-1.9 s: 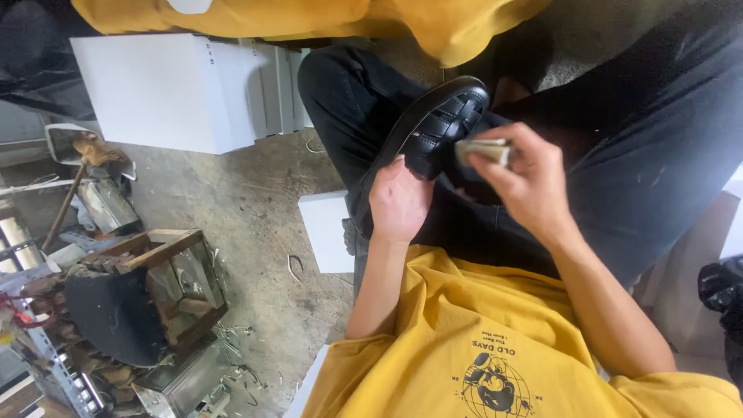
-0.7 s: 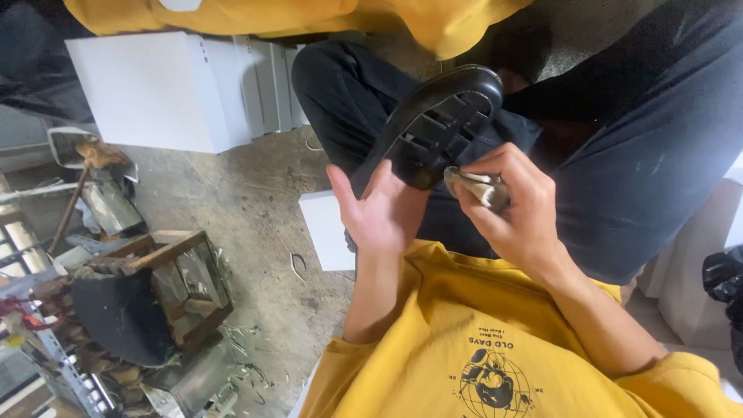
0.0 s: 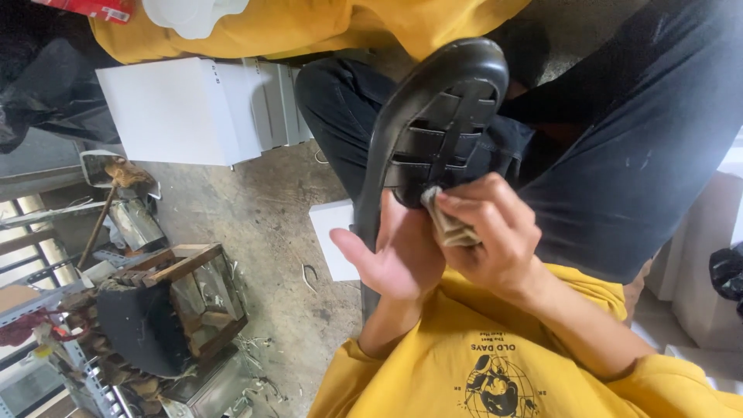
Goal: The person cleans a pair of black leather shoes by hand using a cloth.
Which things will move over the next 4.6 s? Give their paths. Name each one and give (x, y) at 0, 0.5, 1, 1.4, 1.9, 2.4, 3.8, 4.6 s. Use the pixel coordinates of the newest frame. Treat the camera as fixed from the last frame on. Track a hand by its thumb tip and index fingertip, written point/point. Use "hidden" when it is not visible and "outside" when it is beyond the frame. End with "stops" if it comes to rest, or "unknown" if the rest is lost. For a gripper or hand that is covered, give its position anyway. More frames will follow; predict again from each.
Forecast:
black leather shoe: (427, 142) (443, 144) (443, 144) (446, 150) (459, 158) (427, 146) (444, 158) (432, 153)
folded beige cloth: (448, 221) (459, 224) (445, 228) (505, 221) (468, 235) (467, 147) (452, 169) (446, 155)
left hand: (331, 235)/(403, 158) (336, 241)/(410, 153) (336, 232)/(400, 153) (339, 226)/(420, 150) (364, 243)/(421, 178) (426, 168)/(434, 158) (470, 188)/(476, 190) (445, 161)/(446, 157)
right hand: (437, 211)/(438, 202) (454, 216)/(451, 207) (441, 226)/(437, 212) (475, 222)/(493, 209) (462, 231)/(458, 219) (451, 147)/(454, 134) (450, 173)/(458, 158) (446, 159)/(449, 146)

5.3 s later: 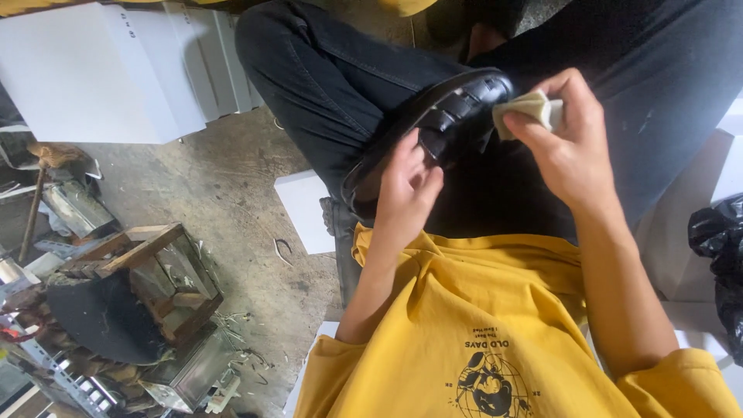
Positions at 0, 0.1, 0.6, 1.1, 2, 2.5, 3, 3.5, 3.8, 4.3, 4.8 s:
black leather shoe: (432, 130) (434, 135) (427, 123) (424, 126) (431, 103) (423, 94) (403, 99) (386, 101) (388, 100) (376, 103) (373, 101)
folded beige cloth: (527, 114) (515, 118) (435, 167) (501, 104) (449, 133) (542, 85) (433, 162) (409, 154) (412, 155) (408, 139) (401, 132)
left hand: (441, 171)/(422, 131) (440, 168)/(419, 131) (422, 159)/(422, 126) (421, 141)/(424, 119) (416, 127)/(409, 109) (400, 135)/(376, 128) (391, 137)/(373, 129) (390, 130)/(377, 121) (392, 132)/(387, 123) (375, 133)/(373, 122) (371, 136)/(373, 131)
right hand: (507, 116)/(532, 101) (496, 122)/(521, 110) (437, 164)/(429, 155) (489, 110)/(500, 89) (442, 134)/(444, 126) (533, 80)/(546, 73) (412, 161)/(422, 150) (398, 157)/(403, 147) (401, 158)/(407, 150) (396, 135)/(399, 133) (390, 139)/(393, 126)

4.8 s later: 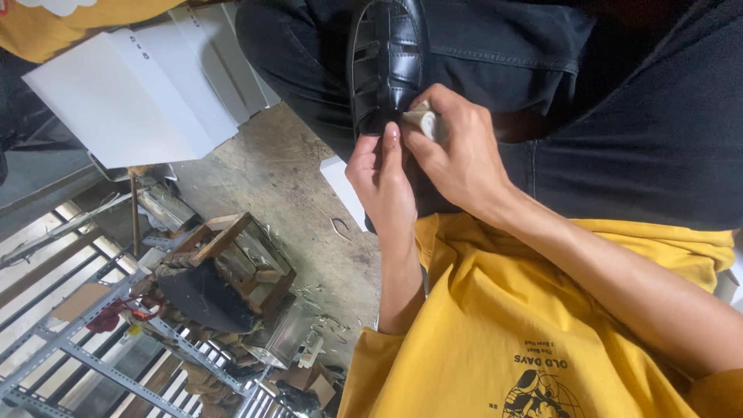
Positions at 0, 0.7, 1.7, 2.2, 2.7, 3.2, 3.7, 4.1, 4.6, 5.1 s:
black leather shoe: (387, 87) (391, 87) (390, 88) (388, 92) (389, 94) (398, 99) (403, 99) (387, 120) (396, 174) (402, 169)
folded beige cloth: (421, 121) (429, 133) (420, 131) (429, 129) (435, 135) (441, 116) (478, 69) (510, 48) (443, 158) (459, 173)
left hand: (389, 128)/(392, 121) (395, 134)/(400, 127) (391, 129)/(390, 118) (383, 127)/(384, 111) (382, 129)/(390, 124) (380, 126)/(413, 89) (332, 146)/(385, 99) (324, 175)/(356, 134) (367, 200)/(386, 166) (396, 183)/(403, 147)
right hand: (409, 131)/(411, 115) (413, 139)/(414, 125) (408, 140)/(409, 119) (420, 125)/(435, 121) (425, 131)/(435, 131) (431, 117)/(436, 106) (470, 60)/(481, 60) (485, 54)/(499, 14) (432, 162)/(428, 147) (434, 187)/(435, 165)

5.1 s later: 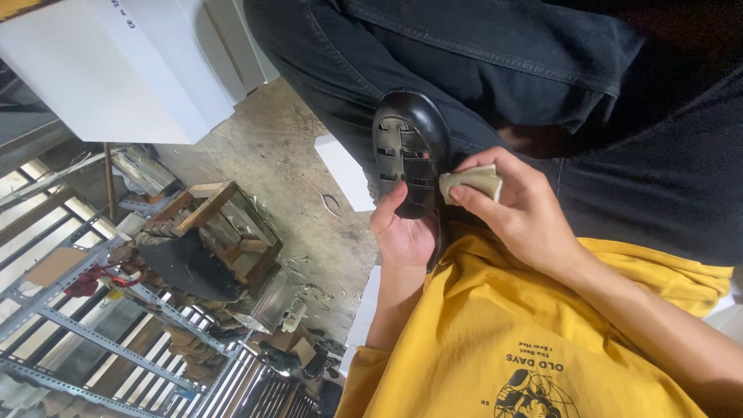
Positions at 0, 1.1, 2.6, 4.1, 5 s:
black leather shoe: (409, 168) (418, 163) (437, 231) (442, 219) (434, 205)
folded beige cloth: (471, 183) (466, 181) (504, 273) (516, 269) (509, 304)
left hand: (402, 184)/(411, 144) (405, 181)/(425, 145) (424, 279)/(448, 206) (407, 260)/(443, 222) (373, 223)/(435, 187)
right hand: (444, 196)/(447, 173) (449, 173)/(459, 167) (482, 246)/(515, 249) (491, 248)/(519, 245) (485, 297)/(502, 290)

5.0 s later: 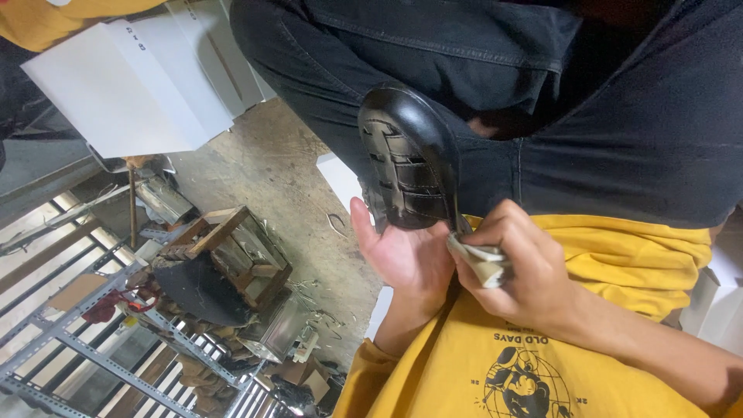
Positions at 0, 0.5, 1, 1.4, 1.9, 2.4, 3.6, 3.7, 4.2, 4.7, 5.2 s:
black leather shoe: (409, 176) (430, 178) (431, 181) (437, 188) (438, 183) (427, 180) (450, 178) (460, 176) (455, 181) (451, 176) (442, 164)
folded beige cloth: (479, 259) (486, 247) (503, 223) (490, 210) (475, 205) (527, 193) (545, 189) (543, 201) (562, 190) (502, 213) (542, 172)
left hand: (353, 199)/(406, 158) (361, 205)/(434, 165) (364, 208)/(428, 157) (376, 221)/(438, 167) (381, 211)/(453, 166) (367, 207)/(421, 157) (477, 218)/(442, 159) (479, 214)/(450, 165) (468, 201)/(436, 161) (466, 201)/(448, 165) (456, 187)/(426, 149)
right hand: (456, 254)/(472, 246) (463, 245)/(475, 232) (472, 209)/(495, 206) (476, 180)/(496, 182) (471, 188)/(478, 180) (492, 196)/(505, 178) (518, 199)/(524, 166) (505, 196)/(528, 179) (536, 190)/(548, 174) (481, 191)/(506, 191) (506, 161)/(534, 163)

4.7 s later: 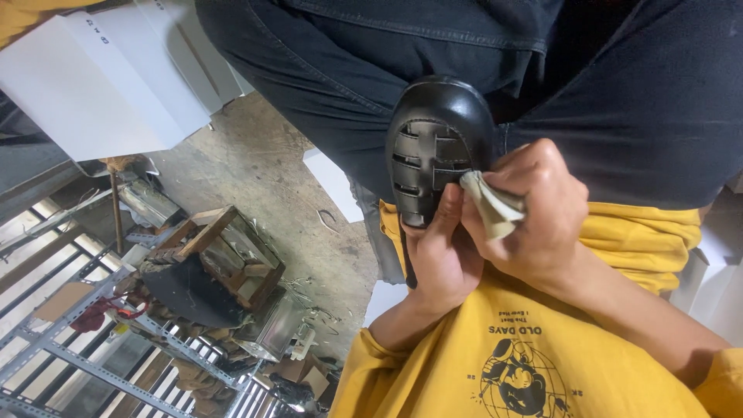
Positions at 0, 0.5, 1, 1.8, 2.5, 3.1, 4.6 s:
black leather shoe: (438, 167) (427, 155) (439, 152) (431, 153) (440, 147) (451, 148) (437, 139)
folded beige cloth: (491, 203) (531, 159) (510, 194) (507, 173) (534, 182) (560, 122) (489, 169)
left hand: (454, 192)/(434, 155) (443, 178)/(411, 140) (450, 180)/(426, 142) (442, 177)/(422, 141) (452, 174)/(419, 137) (465, 179)/(429, 144) (449, 166)/(456, 140)
right hand: (468, 181)/(494, 181) (493, 148)/(522, 150) (476, 181)/(494, 172) (470, 165)/(496, 151) (507, 182)/(509, 154) (524, 117)/(549, 103) (468, 160)/(485, 140)

